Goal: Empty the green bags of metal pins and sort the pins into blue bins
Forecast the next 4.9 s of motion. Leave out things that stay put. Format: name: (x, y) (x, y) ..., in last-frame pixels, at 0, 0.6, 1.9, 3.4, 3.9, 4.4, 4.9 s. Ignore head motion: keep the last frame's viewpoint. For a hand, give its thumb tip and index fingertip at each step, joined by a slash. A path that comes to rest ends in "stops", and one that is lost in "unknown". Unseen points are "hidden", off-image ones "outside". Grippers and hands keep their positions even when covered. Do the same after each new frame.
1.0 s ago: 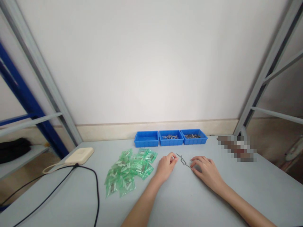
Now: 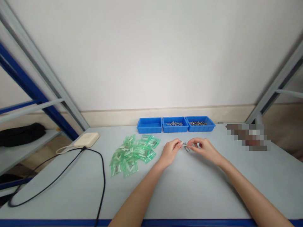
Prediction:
metal pin: (185, 146) (185, 145) (185, 144) (191, 148) (191, 145) (185, 146) (186, 146)
left hand: (182, 142)/(182, 150) (182, 142)/(179, 151) (182, 143)/(180, 151) (177, 140)/(175, 150) (180, 142)/(179, 150) (185, 146)/(183, 152) (185, 147)/(184, 151)
right hand: (188, 146)/(187, 147) (187, 144)/(188, 151) (186, 144)/(190, 154) (191, 149)/(189, 147) (192, 144)/(191, 145) (187, 147)/(186, 145) (187, 148)/(188, 144)

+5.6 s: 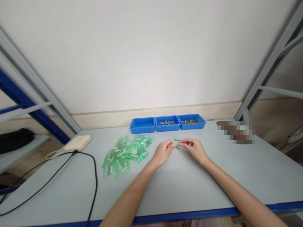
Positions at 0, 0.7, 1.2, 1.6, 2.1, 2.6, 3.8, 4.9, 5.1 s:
left hand: (174, 144)/(173, 150) (173, 142)/(171, 150) (168, 138)/(168, 147) (168, 141)/(168, 149) (171, 144)/(171, 150) (172, 144)/(173, 146) (174, 142)/(173, 149) (176, 144)/(173, 152) (172, 141)/(172, 146)
right hand: (179, 143)/(178, 144) (179, 143)/(177, 143) (178, 147)/(175, 148) (175, 116)/(176, 113) (180, 149)/(181, 150) (178, 145)/(179, 146) (177, 144)/(176, 141) (178, 144)/(175, 143) (177, 142)/(175, 140)

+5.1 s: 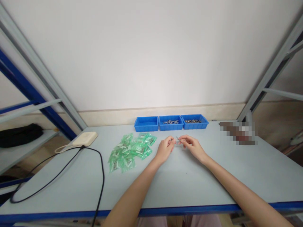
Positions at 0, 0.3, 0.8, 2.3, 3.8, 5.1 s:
left hand: (176, 139)/(175, 145) (168, 135)/(170, 140) (173, 139)/(174, 144) (177, 141)/(175, 149) (172, 139)/(173, 145) (174, 140)/(174, 146)
right hand: (181, 141)/(178, 139) (176, 118)/(175, 117) (182, 141)/(183, 140) (181, 141)/(181, 146) (179, 140)/(180, 142) (178, 138)/(178, 145)

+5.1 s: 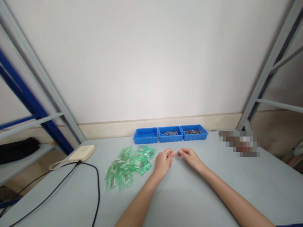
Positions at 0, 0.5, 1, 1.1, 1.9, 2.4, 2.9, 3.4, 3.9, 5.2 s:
green bag of pins: hidden hidden hidden hidden hidden (179, 150) (179, 158) (178, 153) (177, 153) (148, 139)
left hand: (174, 152)/(174, 159) (174, 151)/(173, 160) (175, 154)/(174, 164) (173, 151)/(173, 162) (159, 145)/(163, 151) (172, 150)/(172, 151) (175, 153)/(174, 153) (171, 153)/(173, 155) (175, 149)/(172, 156) (137, 144)/(143, 148)
right hand: (178, 150)/(178, 158) (177, 153)/(179, 160) (176, 156)/(179, 163) (175, 155)/(178, 162) unknown

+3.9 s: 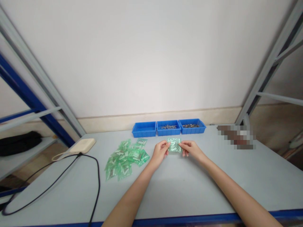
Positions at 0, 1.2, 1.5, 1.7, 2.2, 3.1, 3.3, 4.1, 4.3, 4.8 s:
green bag of pins: (174, 146) (146, 133) (141, 131) stops
green bag of pins: hidden hidden hidden hidden (161, 145) (171, 144) (170, 143) (172, 148) (172, 144) (172, 144)
left hand: (172, 142)/(169, 149) (135, 137)/(141, 141) (123, 138)/(130, 141) (122, 139)/(128, 141) (150, 133)/(152, 137) (168, 143)/(166, 138) (168, 143)/(166, 140) (170, 145)/(169, 146) (167, 147)/(169, 146) (168, 142)/(171, 151)

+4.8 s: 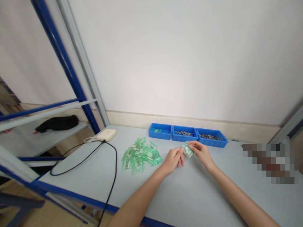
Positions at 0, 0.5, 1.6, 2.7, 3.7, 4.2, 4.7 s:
green bag of pins: (187, 150) (166, 128) (165, 131) (163, 131) stops
left hand: (185, 148)/(186, 157) (154, 134)/(161, 141) (153, 133)/(160, 140) (144, 131)/(150, 136) stops
right hand: (189, 145)/(187, 144) (168, 123)/(165, 124) (166, 123)/(165, 125) (165, 133)/(165, 130) (166, 126)/(164, 128) (164, 132)/(165, 130) (160, 133)/(163, 135)

